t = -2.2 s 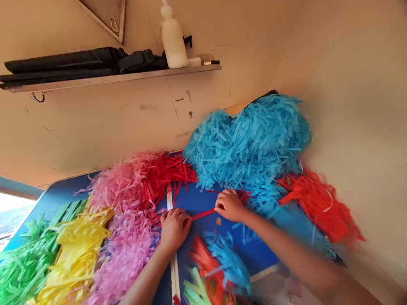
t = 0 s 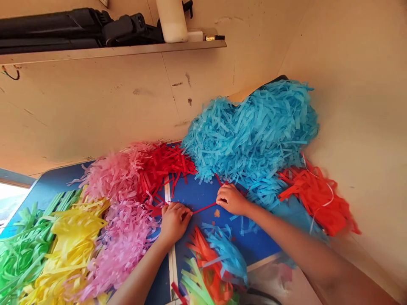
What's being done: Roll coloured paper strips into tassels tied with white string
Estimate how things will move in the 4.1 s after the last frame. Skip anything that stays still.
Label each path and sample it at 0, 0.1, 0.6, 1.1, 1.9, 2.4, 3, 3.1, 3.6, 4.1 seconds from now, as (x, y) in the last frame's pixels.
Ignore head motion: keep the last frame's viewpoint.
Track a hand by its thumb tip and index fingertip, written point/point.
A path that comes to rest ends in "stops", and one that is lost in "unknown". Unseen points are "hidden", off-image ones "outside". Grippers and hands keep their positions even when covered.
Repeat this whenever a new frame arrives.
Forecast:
red paper tassel: (203, 208) (204, 208) (206, 208) (200, 207) (209, 254) (196, 255) (210, 259) (209, 261) (210, 263) (206, 252)
left hand: (190, 211)/(190, 215) (191, 211)/(190, 215) (195, 213)/(205, 210) (197, 208)/(201, 209) (200, 239)/(206, 236) (185, 231)/(189, 230) (208, 224)/(214, 225) (209, 224)/(215, 225) (213, 221)/(216, 224) (214, 217)/(213, 216)
right hand: (217, 201)/(218, 204) (217, 200)/(219, 204) (215, 203)/(214, 200) (202, 206)/(204, 209) (200, 236)/(200, 233) (212, 185)/(208, 186) (218, 222)/(217, 218) (220, 222)/(217, 220) (220, 220)/(218, 216) (214, 215)/(214, 209)

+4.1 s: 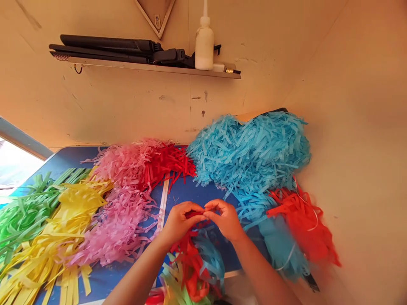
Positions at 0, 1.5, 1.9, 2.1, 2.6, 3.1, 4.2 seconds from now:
red paper tassel: (191, 241) (209, 245) (207, 250) (205, 254) (200, 242) (204, 260) (182, 268)
white string: (316, 219) (316, 219) (316, 219) (316, 219) (295, 232) (236, 214) (238, 244)
left hand: (205, 213)/(204, 212) (213, 221)/(216, 221) (211, 224)/(217, 226) (213, 225)/(217, 227) (205, 224)/(199, 223) (214, 236)/(212, 243) (187, 237)/(185, 233)
right hand: (205, 212)/(205, 207) (221, 220)/(219, 220) (224, 224)/(222, 224) (218, 226)/(217, 227) (299, 186)/(299, 189) (241, 219)/(239, 222) (195, 239)/(197, 250)

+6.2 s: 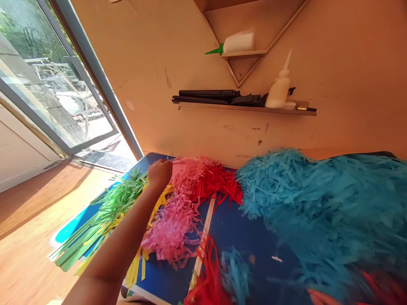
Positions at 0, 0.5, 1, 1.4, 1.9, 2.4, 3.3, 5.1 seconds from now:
pink paper tassel: (170, 167) (246, 245) (252, 270) (210, 223) (243, 267) (243, 272) (232, 299) (219, 298)
left hand: (171, 164)/(171, 167) (249, 248)/(250, 253) (247, 278)/(254, 260) (246, 251)/(254, 254) (258, 270)/(260, 276) (255, 278)/(253, 284) (263, 276)/(256, 274) (154, 199)/(155, 198)

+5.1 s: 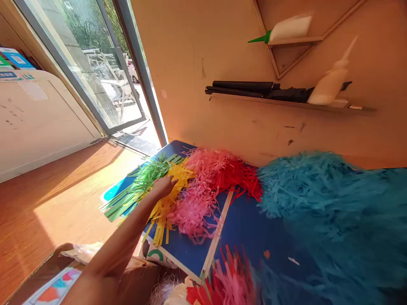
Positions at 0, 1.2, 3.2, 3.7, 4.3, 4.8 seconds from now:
yellow fringed paper tassel: (178, 176) (174, 178) (210, 138) (228, 173) (255, 211) (267, 229)
left hand: (180, 179)/(180, 179) (174, 174)/(168, 177) (211, 155)/(212, 161) (225, 167)/(220, 168) (242, 208)/(242, 211) (257, 233)/(258, 238)

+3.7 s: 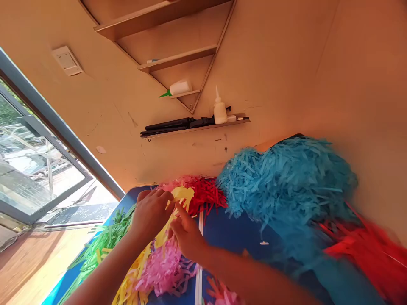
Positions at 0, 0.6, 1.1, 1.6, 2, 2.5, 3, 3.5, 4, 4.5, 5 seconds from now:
yellow fringed paper tassel: (178, 202) (217, 222) (237, 232) (235, 236) (233, 233) (233, 233) stops
left hand: (172, 199)/(170, 201) (202, 226)/(204, 230) (231, 241)/(233, 245) (225, 241)/(225, 240) (222, 232)/(221, 237) (221, 232)/(220, 234) (230, 242)/(229, 237) (221, 234)/(225, 234) (222, 231)/(223, 237) (221, 228)/(220, 237) (222, 229)/(224, 229)
right hand: (171, 220)/(172, 205) (224, 219)/(222, 206) (260, 251)/(255, 246) (245, 236)/(243, 238) (241, 226)/(243, 229) (240, 224)/(243, 227) (244, 238)/(236, 233) (244, 233)/(239, 231) (241, 230)/(241, 232) (241, 225)/(244, 230) (240, 224)/(241, 223)

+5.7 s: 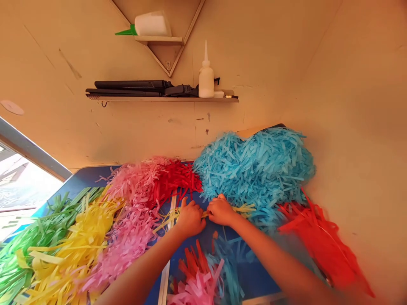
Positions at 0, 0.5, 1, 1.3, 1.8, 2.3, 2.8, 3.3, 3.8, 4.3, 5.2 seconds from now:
yellow fringed paper tassel: (205, 214) (197, 214) (204, 216) (207, 221) (205, 221) (205, 221) (203, 219) (205, 224) (206, 224) (206, 224) (213, 255)
left hand: (204, 218)/(201, 217) (188, 212)/(186, 215) (201, 218)/(203, 217) (195, 224)/(198, 225) (193, 221)/(191, 225) (196, 223)/(199, 224) (200, 220)/(200, 223) (193, 227)/(196, 228) (195, 224)/(192, 228) (196, 227)/(206, 228) (200, 233)/(204, 236)
right hand: (210, 214)/(211, 216) (212, 213)/(212, 217) (208, 216)/(209, 217) (217, 219)/(217, 222) (218, 216)/(220, 219) (214, 219)/(213, 220) (206, 218)/(208, 220) (215, 221)/(215, 224) (218, 219)/(219, 223) (214, 221)/(212, 221) (207, 241)/(208, 243)

